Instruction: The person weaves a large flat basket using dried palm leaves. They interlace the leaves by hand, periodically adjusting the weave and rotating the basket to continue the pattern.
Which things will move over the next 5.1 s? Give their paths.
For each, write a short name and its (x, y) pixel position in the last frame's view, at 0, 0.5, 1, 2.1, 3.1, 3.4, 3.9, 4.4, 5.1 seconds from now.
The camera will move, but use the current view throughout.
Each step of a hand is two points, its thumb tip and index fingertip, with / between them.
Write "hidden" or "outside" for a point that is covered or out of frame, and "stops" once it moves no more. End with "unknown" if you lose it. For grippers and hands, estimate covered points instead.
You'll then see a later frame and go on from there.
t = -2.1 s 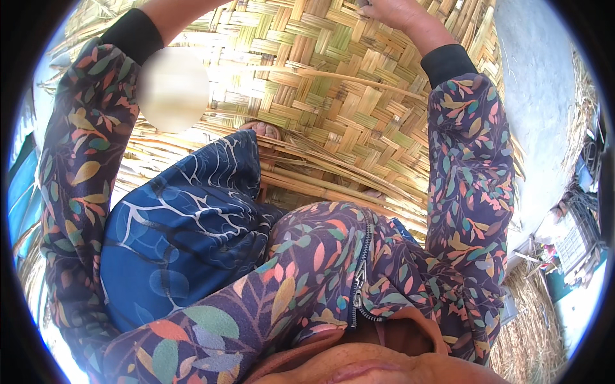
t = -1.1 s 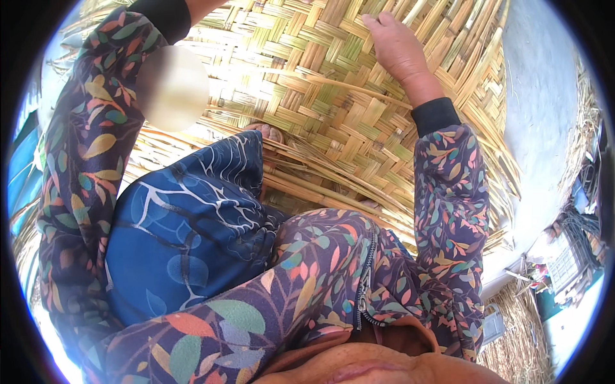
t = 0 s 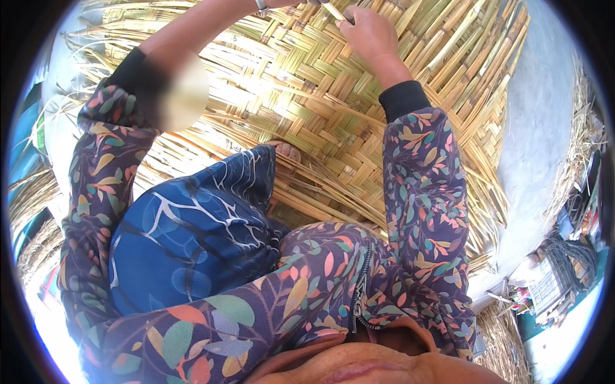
tan dried leaf strip: (332, 11) (357, 0) (378, 2) hidden hidden hidden hidden hidden hidden
left hand: outside outside (354, 6)/outside outside outside outside outside outside outside
right hand: (342, 22)/(352, 22) (351, 17)/(357, 20) (362, 15)/(368, 24) (348, 24)/(354, 19) (339, 15)/(340, 5) (312, 4)/(315, 0) (303, 2)/(314, 2) (311, 3)/(314, 5) outside/(318, 0)

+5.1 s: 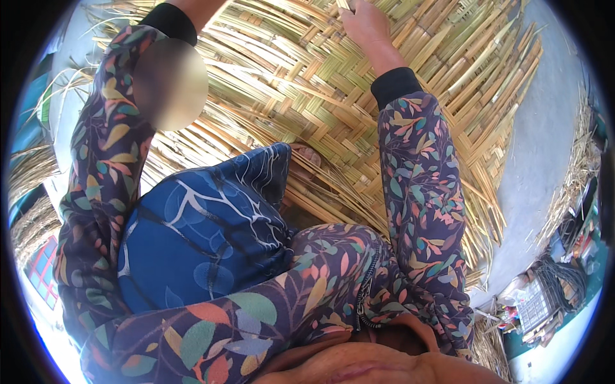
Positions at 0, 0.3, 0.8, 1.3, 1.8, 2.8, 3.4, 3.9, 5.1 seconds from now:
long pale dried leaf strip: (307, 92) (307, 92) (307, 92) (307, 92) (347, 109) (344, 49) (340, 23) (348, 29) (350, 35)
left hand: outside outside outside outside (338, 126)/(342, 117) (297, 17)/(280, 13) (381, 7)/(374, 0) outside outside
right hand: (341, 10)/(346, 12) (342, 4)/(346, 10) (339, 9)/(349, 11) (337, 38)/(340, 25) (360, 111)/(360, 98) (424, 151)/(425, 151) (445, 115)/(447, 109) (436, 113)/(442, 106) (436, 115)/(443, 107)

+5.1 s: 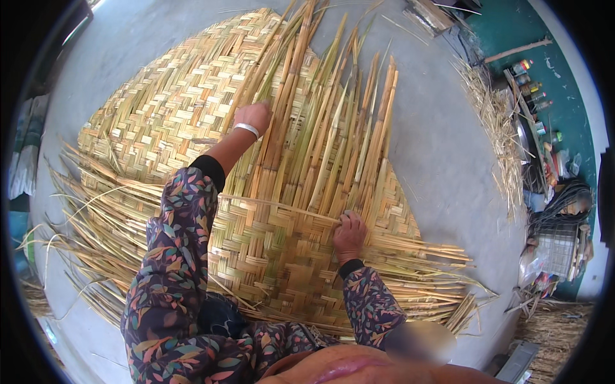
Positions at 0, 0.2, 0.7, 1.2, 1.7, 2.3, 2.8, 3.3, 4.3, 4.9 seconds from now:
long pale dried leaf strip: (240, 199) (244, 199) (245, 202) (246, 204) (246, 204) (236, 207) (243, 208) (244, 207) (215, 215) (291, 294)
long golden dried leaf strip: (291, 86) (291, 86) (291, 86) (291, 86) (286, 84) (285, 69) (286, 84) (289, 76) (273, 13) (458, 84)
broad brown dried leaf strip: (283, 90) (283, 90) (283, 90) (282, 89) (278, 87) (288, 63) (284, 82) (279, 99) hidden hidden
left hand: (268, 113)/(264, 112) (270, 115)/(267, 115) (273, 111)/(269, 108) (276, 102)/(270, 97) (287, 73)/(288, 77) outside (288, 65)/(283, 69) (304, 62)/(301, 65) unknown
right hand: (340, 226)/(342, 216) (340, 225)/(342, 216) (340, 227)/(341, 217) (340, 228)/(342, 218) (339, 227)/(341, 218) (336, 230)/(338, 220) (337, 231)/(338, 221) (336, 230)/(338, 221) (327, 216)/(333, 201) (535, 185)/(532, 171)

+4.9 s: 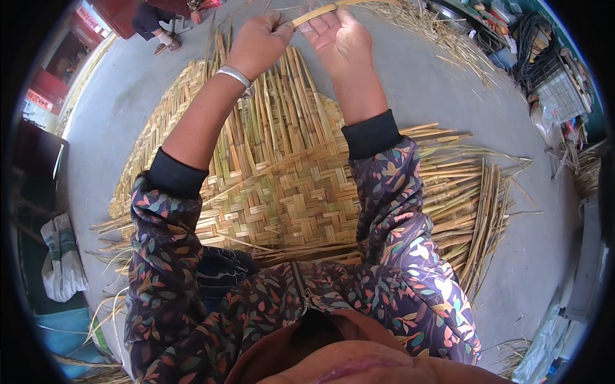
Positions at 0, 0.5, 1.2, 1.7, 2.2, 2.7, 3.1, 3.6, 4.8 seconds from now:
long golden dried leaf strip: (312, 14) (314, 48) (304, 53) (305, 52) (306, 51) (179, 140) (175, 166) (215, 191) (234, 180)
left hand: (289, 26)/(285, 31) (295, 56)/(291, 59) (291, 53)/(287, 54) (292, 58)/(292, 56) (227, 25)/(226, 21) (170, 77)/(193, 82) (79, 154)/(82, 147) (153, 189)/(159, 198) (236, 178)/(228, 182)
right hand: (342, 8)/(326, 5) (345, 34)/(340, 33) (311, 47)/(309, 45) (329, 50)/(321, 47) (289, 73)/(277, 77) (252, 245)/(255, 248) (312, 182)/(313, 184) (316, 166)/(320, 166) (288, 159)/(284, 162)

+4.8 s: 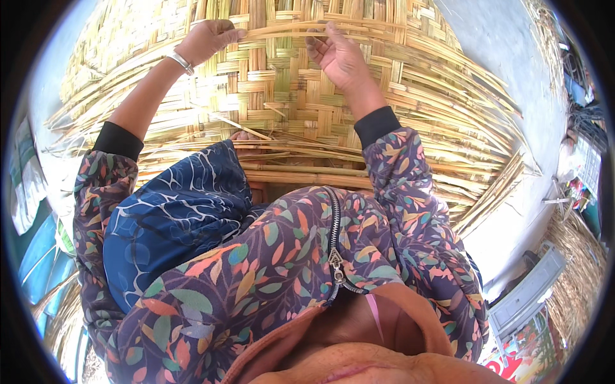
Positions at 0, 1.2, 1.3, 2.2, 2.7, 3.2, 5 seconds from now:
long golden dried leaf strip: (240, 36) (236, 47) (234, 48) (198, 63) (199, 33) (191, 51) (219, 78)
left hand: (246, 32)/(231, 38) (243, 47)/(231, 45) (241, 46)/(228, 45) (222, 42)/(215, 49) (191, 31)/(188, 31) (241, 64)/(233, 64) (290, 118)/(271, 117)
right hand: (334, 26)/(323, 28) (341, 27)/(337, 28) (339, 27)/(335, 27) (267, 23)/(266, 23) (267, 14)/(264, 13) (325, 49)/(315, 49) (350, 125)/(353, 127)

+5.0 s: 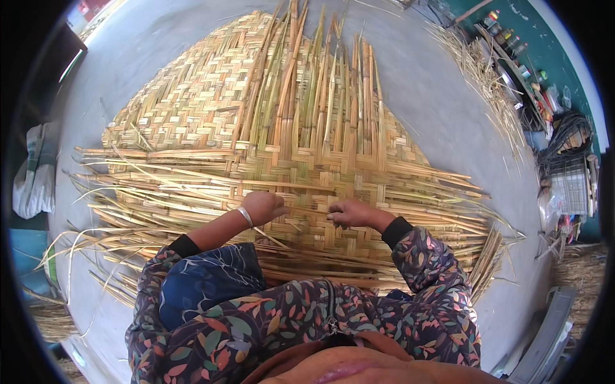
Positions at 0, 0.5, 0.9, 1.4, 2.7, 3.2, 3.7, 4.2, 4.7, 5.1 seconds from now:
left hand: (289, 211)/(276, 210) (290, 213)/(278, 212) (283, 210)/(285, 198) (285, 215)/(294, 205) (328, 266)/(325, 258) (319, 255)/(317, 249) (323, 254)/(320, 246) (320, 250)/(318, 243) (318, 246)/(316, 240) (384, 236)/(416, 226)
right hand: (329, 217)/(332, 220) (325, 219)/(327, 218) (334, 217)/(334, 215) (346, 196)/(344, 195) (397, 282)/(404, 277) (414, 321)/(416, 322) (416, 306)/(413, 305) (424, 309)/(423, 309) (413, 297)/(411, 295) (398, 254)/(396, 246)

